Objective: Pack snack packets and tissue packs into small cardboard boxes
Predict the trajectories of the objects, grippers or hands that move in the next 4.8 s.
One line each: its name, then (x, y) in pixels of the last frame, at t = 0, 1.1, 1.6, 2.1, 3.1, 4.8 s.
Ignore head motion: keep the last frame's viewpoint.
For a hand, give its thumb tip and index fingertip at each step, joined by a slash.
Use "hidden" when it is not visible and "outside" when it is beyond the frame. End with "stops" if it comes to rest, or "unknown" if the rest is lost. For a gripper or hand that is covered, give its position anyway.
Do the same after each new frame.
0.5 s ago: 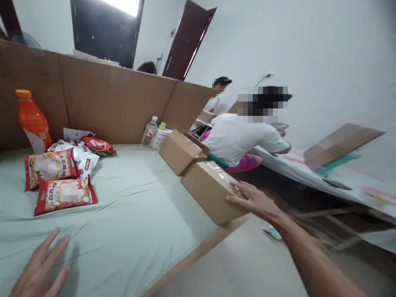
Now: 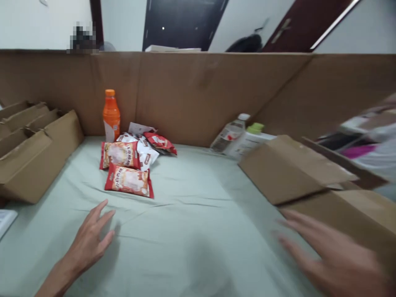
small cardboard box with torn edges: (26, 167) hidden hidden (121, 234) (113, 254) (115, 265)
red snack packet: (129, 181) (167, 195) (164, 200) stops
red snack packet: (119, 155) (119, 155) (119, 155) (114, 165) (97, 238) (99, 264)
right hand: (283, 244)/(271, 226) (192, 193)/(193, 191) (207, 193)/(214, 185) (121, 165)/(129, 152) (132, 239)/(136, 261) unknown

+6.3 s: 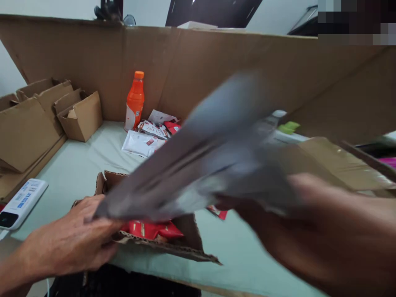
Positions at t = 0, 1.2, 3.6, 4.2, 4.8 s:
small cardboard box with torn edges: (152, 231) (143, 214) (299, 160) (285, 166) (285, 166)
small cardboard box: (80, 116) (80, 116) (80, 116) (80, 116) (78, 129)
red snack packet: (215, 211) (215, 211) (215, 211) (171, 160) (160, 160)
white packet with brown print: (204, 161) (145, 203) hidden hidden hidden
left hand: (109, 235)/(126, 230) (77, 227)/(95, 204) (154, 223)/(162, 216) (123, 203)/(131, 192) (80, 124)/(76, 124)
right hand: (211, 203)/(191, 202) (192, 201)/(177, 201) (308, 173)/(325, 164) (177, 171)/(182, 157) (172, 164)/(177, 159)

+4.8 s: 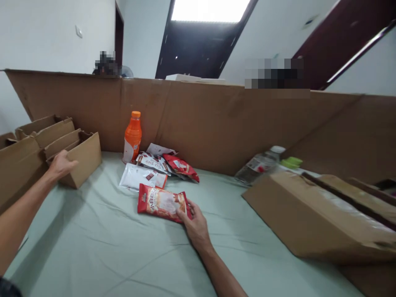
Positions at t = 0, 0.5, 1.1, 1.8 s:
small cardboard box: (77, 158) (144, 289) (157, 288) outside
red snack packet: (164, 203) (174, 212) (174, 212) (230, 180)
left hand: (78, 160)/(74, 159) outside outside outside
right hand: (178, 206)/(182, 198) (230, 236)/(216, 214) (252, 271)/(220, 260) (229, 207)/(236, 200)

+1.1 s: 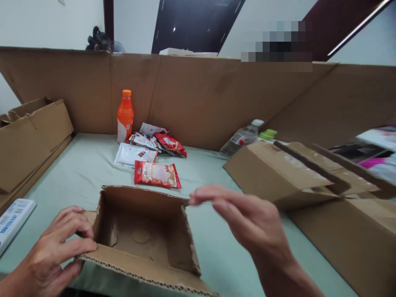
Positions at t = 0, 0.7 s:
red snack packet: (157, 174) (194, 140)
left hand: (75, 244)/(95, 252) (88, 243)/(105, 251)
right hand: (201, 198)/(184, 198) (193, 162)/(200, 157)

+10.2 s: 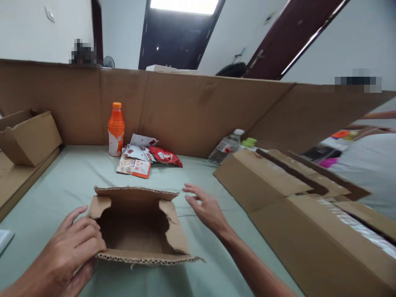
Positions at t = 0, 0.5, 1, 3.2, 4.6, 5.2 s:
small cardboard box with rounded flaps: (139, 227) (136, 237) (131, 249) outside (122, 225) (124, 210)
crumpled red snack packet: (165, 157) (161, 151) (214, 150) (135, 246) stops
white packet with red-brown print: (139, 153) (139, 153) (139, 153) (147, 257) (133, 227) (133, 227)
right hand: (185, 194)/(179, 190) (164, 153)/(165, 149) (201, 187)/(178, 189) (199, 258)/(160, 258) (151, 156)/(150, 154) (139, 163)/(139, 157)

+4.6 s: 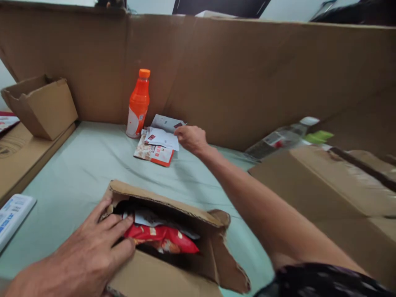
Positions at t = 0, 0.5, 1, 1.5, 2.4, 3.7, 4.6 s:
small cardboard box with rounded flaps: (170, 247) (166, 223) (166, 241) (167, 263) (160, 253) (150, 228) (273, 175)
white packet with red-brown squares: (161, 138) (153, 136) (173, 119) (166, 143) (137, 240) hidden hidden
left hand: (119, 273)/(138, 251) (119, 237)/(128, 246) unknown
right hand: (174, 139)/(173, 136) (157, 146)/(158, 139) (175, 134)/(174, 131) unknown

